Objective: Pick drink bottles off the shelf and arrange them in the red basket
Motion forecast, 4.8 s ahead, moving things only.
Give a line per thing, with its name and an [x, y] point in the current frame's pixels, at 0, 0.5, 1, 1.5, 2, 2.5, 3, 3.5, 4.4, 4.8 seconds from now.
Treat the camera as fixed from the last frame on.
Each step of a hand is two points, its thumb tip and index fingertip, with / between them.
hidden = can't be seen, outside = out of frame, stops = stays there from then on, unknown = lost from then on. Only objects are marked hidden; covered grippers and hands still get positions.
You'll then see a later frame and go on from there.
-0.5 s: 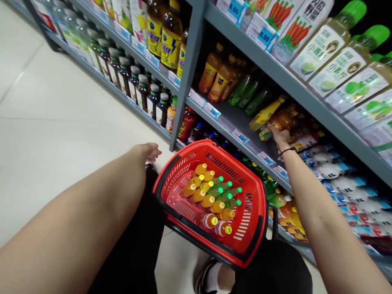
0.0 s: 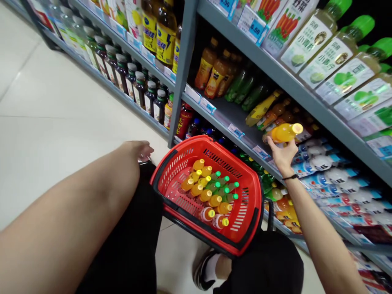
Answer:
orange Qoo juice bottle: [282, 134] [245, 184] [243, 182] [249, 171] [241, 177] [242, 176] [241, 179] [239, 184] stops
right hand: [268, 138]/[280, 137] [234, 189]/[238, 182] [233, 185]/[234, 175] [248, 178]/[228, 183] [240, 179]/[221, 180] [243, 182]/[223, 190] [223, 205]/[218, 197] [212, 213]/[216, 208] [213, 218]/[215, 208] [214, 218]/[216, 207]

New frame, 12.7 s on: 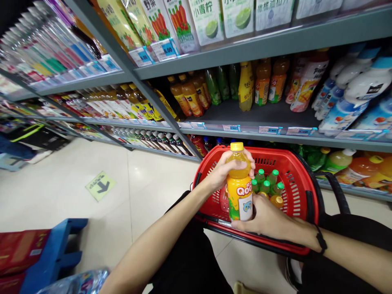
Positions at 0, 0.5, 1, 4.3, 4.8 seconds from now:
right hand: [232, 225]/[236, 213] [232, 225]/[238, 214] [232, 225]/[238, 215] [267, 198]/[268, 187] [268, 197]/[270, 192]

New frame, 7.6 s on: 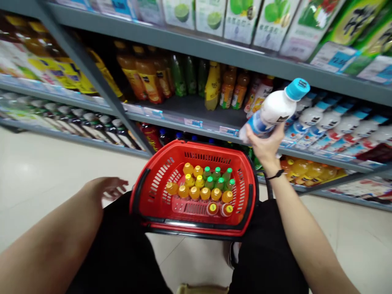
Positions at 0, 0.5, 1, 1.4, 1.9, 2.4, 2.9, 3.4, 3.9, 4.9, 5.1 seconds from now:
white drink bottle with blue cap: [274, 112] [215, 161] [215, 162] [209, 165] [188, 150] [203, 163] [201, 162] [199, 163] stops
left hand: [133, 183]/[127, 191] [147, 175]/[132, 186] [163, 152]/[154, 157] [213, 157]/[215, 137] [193, 132]/[182, 119] [207, 167]/[197, 142] [206, 159]/[196, 140] [204, 158]/[195, 140] [204, 158]/[194, 141] stops
right hand: [247, 127]/[268, 114] [233, 137]/[205, 149] [209, 159]/[206, 154] [203, 158]/[203, 152] [187, 175]/[201, 162] [208, 159]/[188, 168] [204, 159]/[185, 172] [202, 161]/[185, 173] [199, 162]/[187, 176] [198, 162]/[187, 173] [198, 161]/[186, 172]

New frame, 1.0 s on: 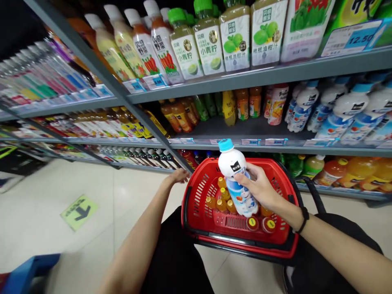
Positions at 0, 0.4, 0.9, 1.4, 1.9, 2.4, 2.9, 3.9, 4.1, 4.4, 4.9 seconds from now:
white drink bottle with blue cap: [238, 178] [233, 181] [213, 169] [225, 180] [223, 179] [222, 181] [222, 180] [222, 181] [222, 182] [222, 182] [206, 168]
left hand: [197, 170]/[191, 176] [233, 175]/[234, 154] [213, 156]/[204, 145] [230, 185]/[218, 164] [228, 178]/[217, 161] [227, 176]/[217, 161] [227, 176]/[216, 162] [228, 177]/[216, 162] [228, 177]/[215, 163] [227, 177]/[216, 162] [194, 147]/[198, 148]
right hand: [230, 177]/[229, 172] [225, 177]/[226, 169] [216, 192]/[227, 177] [232, 175]/[217, 184] [229, 175]/[215, 188] [226, 178]/[215, 189] [224, 179]/[218, 191] [224, 179]/[217, 189] [223, 178]/[216, 188] [226, 177]/[216, 191] [224, 181]/[212, 194]

